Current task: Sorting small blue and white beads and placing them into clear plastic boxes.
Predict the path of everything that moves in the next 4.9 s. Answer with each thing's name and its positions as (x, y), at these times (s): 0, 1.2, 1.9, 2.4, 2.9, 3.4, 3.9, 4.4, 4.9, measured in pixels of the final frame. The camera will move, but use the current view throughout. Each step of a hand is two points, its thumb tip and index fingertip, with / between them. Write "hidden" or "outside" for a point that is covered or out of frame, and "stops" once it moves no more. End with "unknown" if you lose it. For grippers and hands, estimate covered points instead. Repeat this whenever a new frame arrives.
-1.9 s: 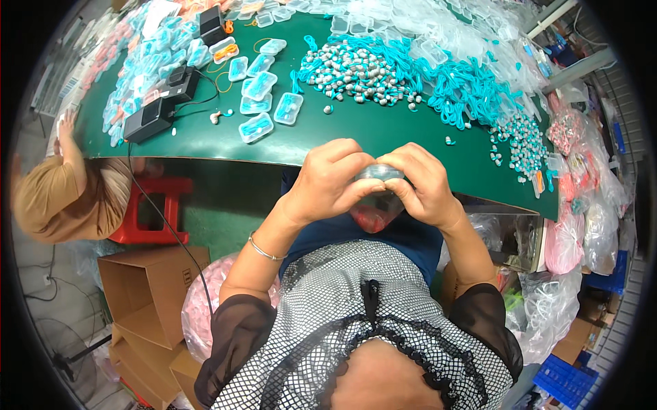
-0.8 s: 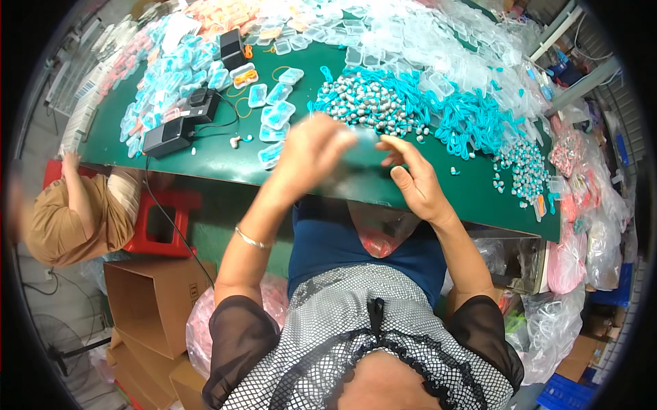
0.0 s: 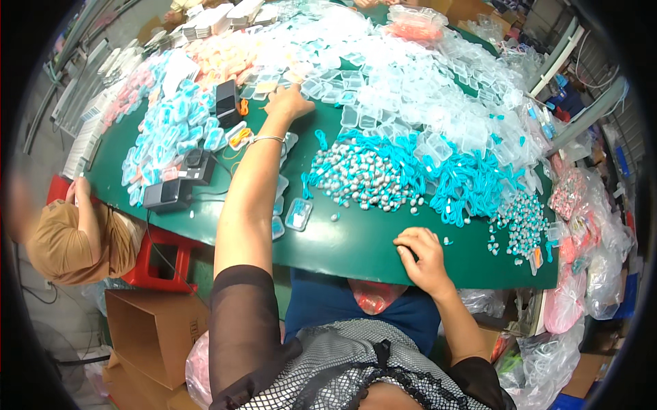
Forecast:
clear hinged plastic box: hidden hidden hidden (405, 232) (418, 238) (406, 240) stops
clear hinged plastic box: hidden hidden (464, 193) (454, 212) stops
left hand: (311, 106)/(296, 85) (430, 126)/(420, 120) (443, 202)/(451, 173) (394, 223)/(410, 219) (333, 211)/(337, 199) (362, 236)/(360, 232) (366, 243)/(366, 236) (409, 261)/(403, 254) (408, 266)/(408, 242)
right hand: (400, 248)/(399, 244) (394, 249)/(393, 244) (427, 227)/(429, 220) (417, 250)/(420, 244) (416, 264)/(420, 259) (425, 243)/(427, 239) (445, 239)/(443, 234) (428, 259)/(424, 255) (420, 206)/(422, 200)

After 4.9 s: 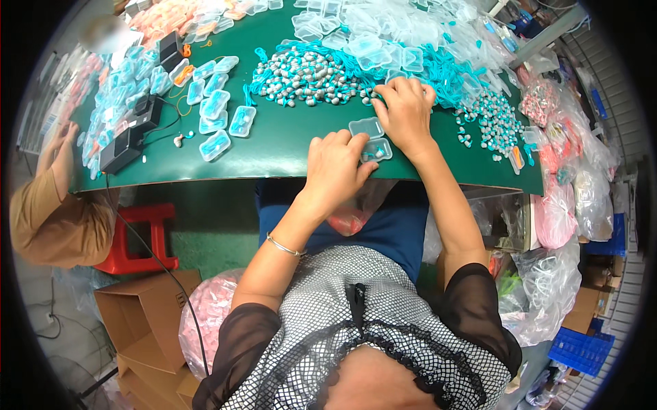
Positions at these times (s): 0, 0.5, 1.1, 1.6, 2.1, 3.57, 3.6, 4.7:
clear hinged plastic box: (371, 139) (365, 145) (363, 146) (363, 147) (368, 154) (274, 144) stops
clear hinged plastic box: (400, 77) (399, 91) (404, 112) (404, 112) (404, 112) (373, 140) stops
left hand: (373, 164)/(367, 138) (364, 171)/(360, 143) (362, 174)/(356, 146) (361, 174)/(356, 144) (365, 161)/(362, 144) (265, 95)/(264, 94) (263, 97)/(262, 96) (327, 132)/(330, 124)
right hand: (374, 102)/(375, 95) (389, 99)/(392, 95) (381, 157)/(378, 151) (379, 132)/(377, 118) (378, 160)/(375, 144) (386, 154)/(391, 148) (387, 153)/(391, 147) (415, 145)/(412, 137)

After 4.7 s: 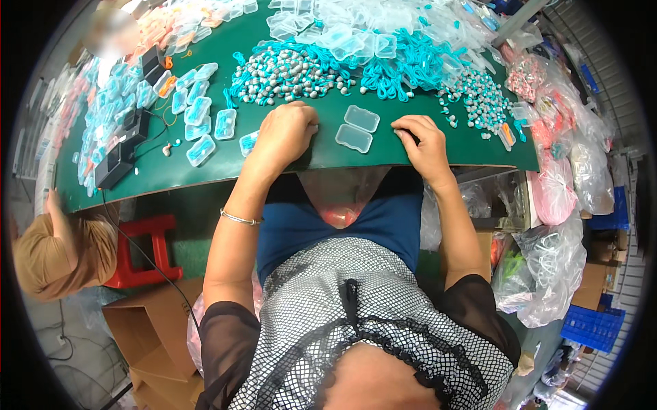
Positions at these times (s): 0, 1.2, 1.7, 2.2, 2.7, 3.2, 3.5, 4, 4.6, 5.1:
clear hinged plastic box: (357, 129) (358, 130) (354, 132) (353, 133) (350, 134) (356, 138) (354, 144) (355, 146) (303, 137) (289, 143)
clear hinged plastic box: hidden hidden hidden hidden hidden hidden hidden hidden (350, 48) (355, 121)
coiled blue cord: hidden hidden (378, 106) (351, 139) (351, 142) (354, 143) (353, 147) hidden hidden hidden
left hand: (311, 127)/(313, 119) (350, 151)/(347, 127) (349, 157)/(342, 131) (351, 158)/(341, 132) (351, 159)/(341, 132) (353, 161)/(339, 137) (351, 161)/(339, 142) (345, 154)/(346, 132) (298, 152)/(296, 135) (284, 116)/(281, 106)
right hand: (400, 131)/(396, 124) (377, 86)/(371, 76) (392, 105)/(386, 95) (357, 137)/(355, 128) (369, 130)/(366, 128) (369, 123)/(370, 118) (368, 143)/(369, 135) (363, 159)/(362, 144) (348, 75)/(346, 65) (369, 140)/(368, 135)

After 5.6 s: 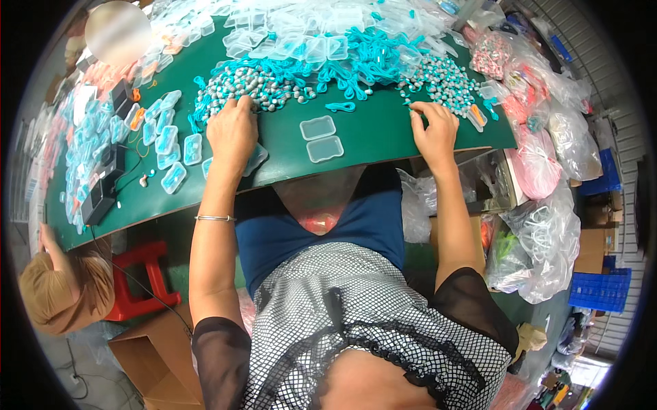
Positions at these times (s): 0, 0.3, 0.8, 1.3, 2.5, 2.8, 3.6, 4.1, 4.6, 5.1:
clear hinged plastic box: (321, 138) (321, 138) (321, 138) (321, 138) (321, 139) (323, 141) (324, 144) (331, 150) (253, 142) (236, 142)
clear hinged plastic box: hidden hidden hidden hidden (328, 49) (328, 49) (328, 49) (328, 49) (326, 47) (343, 127)
coiled blue cord: (340, 107) (340, 107) (340, 107) (340, 107) (334, 106) (341, 109) (325, 151) hidden hidden hidden
left hand: (247, 112)/(247, 110) (242, 111)/(240, 109) (263, 109)/(263, 105) (281, 120)/(282, 111) (326, 162)/(314, 145) (326, 168)/(314, 139) (325, 170)/(313, 141) (327, 160)/(316, 153) (257, 156)/(244, 147) (246, 152)/(233, 141)
right hand: (411, 113)/(412, 109) (408, 110)/(411, 102) (411, 113)/(411, 109) (399, 117)/(397, 114) (341, 104)/(334, 98) (352, 115)/(345, 106) (332, 131)/(325, 117) (332, 160)/(328, 143) (342, 60)/(337, 43) (357, 127)/(357, 112)

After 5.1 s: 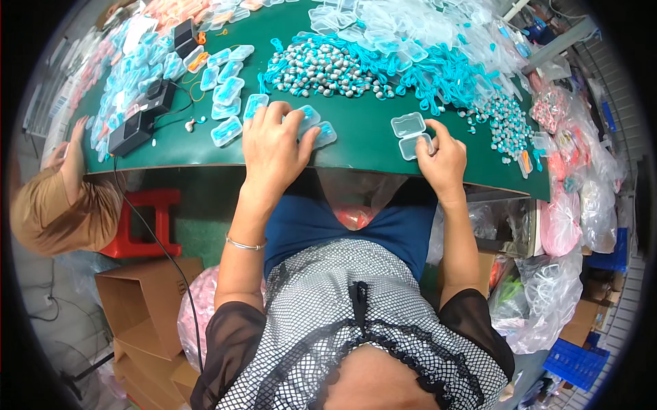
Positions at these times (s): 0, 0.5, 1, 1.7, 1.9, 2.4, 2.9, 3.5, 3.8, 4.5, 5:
clear hinged plastic box: (412, 135) (405, 139) (405, 139) (405, 139) (407, 138) (409, 142) (407, 142) (410, 145) (415, 151) (350, 137) (347, 139)
clear hinged plastic box: hidden hidden hidden hidden hidden hidden hidden hidden hidden (392, 43) (424, 62)
coiled blue cord: hidden hidden hidden hidden hidden (436, 107) (406, 149) (408, 152) (414, 151) hidden hidden
left hand: (313, 129)/(302, 114) (323, 91)/(320, 90) (367, 125)/(366, 122) (397, 152)/(393, 145) (404, 154)/(401, 146) (404, 167)/(402, 141) (402, 167)/(399, 140) (406, 168)/(400, 136) (407, 159)/(402, 144) (340, 152)/(339, 131) (336, 108)/(337, 98)
right hand: (421, 139)/(425, 125) (445, 137)/(449, 130) (461, 115)/(463, 113) (424, 150)/(427, 147) (416, 153)/(417, 151) (433, 110)/(437, 105) (423, 152)/(420, 144) (421, 138)/(423, 125) (415, 161)/(416, 144) (401, 61)/(395, 41) (448, 71)/(441, 58)

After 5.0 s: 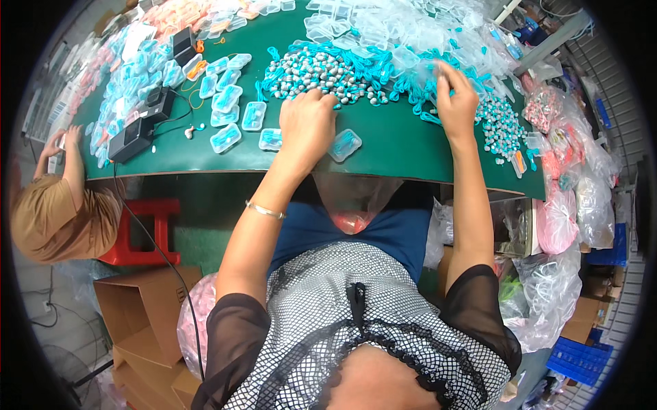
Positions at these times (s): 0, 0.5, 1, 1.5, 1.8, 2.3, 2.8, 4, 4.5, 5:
clear hinged plastic box: (344, 145) (344, 145) (344, 145) (344, 145) (344, 145) (344, 145) (344, 145) (313, 137) (316, 136) hidden
clear hinged plastic box: (417, 68) (407, 138) (407, 138) (407, 138) (407, 139) (406, 142) (405, 140) (347, 140) (341, 134) (298, 87)
coiled blue cord: hidden (433, 119) (433, 119) (433, 119) (433, 119) (417, 134) (406, 146) hidden hidden hidden
left hand: (332, 114)/(333, 104) (354, 114)/(355, 105) (375, 126)/(371, 122) (398, 148)/(397, 138) (396, 152)/(394, 142) (396, 160)/(396, 137) (394, 160)/(395, 137) (325, 153)/(318, 107) (327, 146)/(323, 113) (279, 83)/(277, 72)
right hand: (441, 76)/(434, 63) (467, 121)/(467, 113) (465, 134)/(465, 129) (413, 156)/(411, 150) (415, 150)/(410, 143) (421, 142)/(426, 135) (420, 142)/(419, 130) (346, 161)/(349, 128) (343, 149)/(336, 124) (294, 100)/(304, 72)

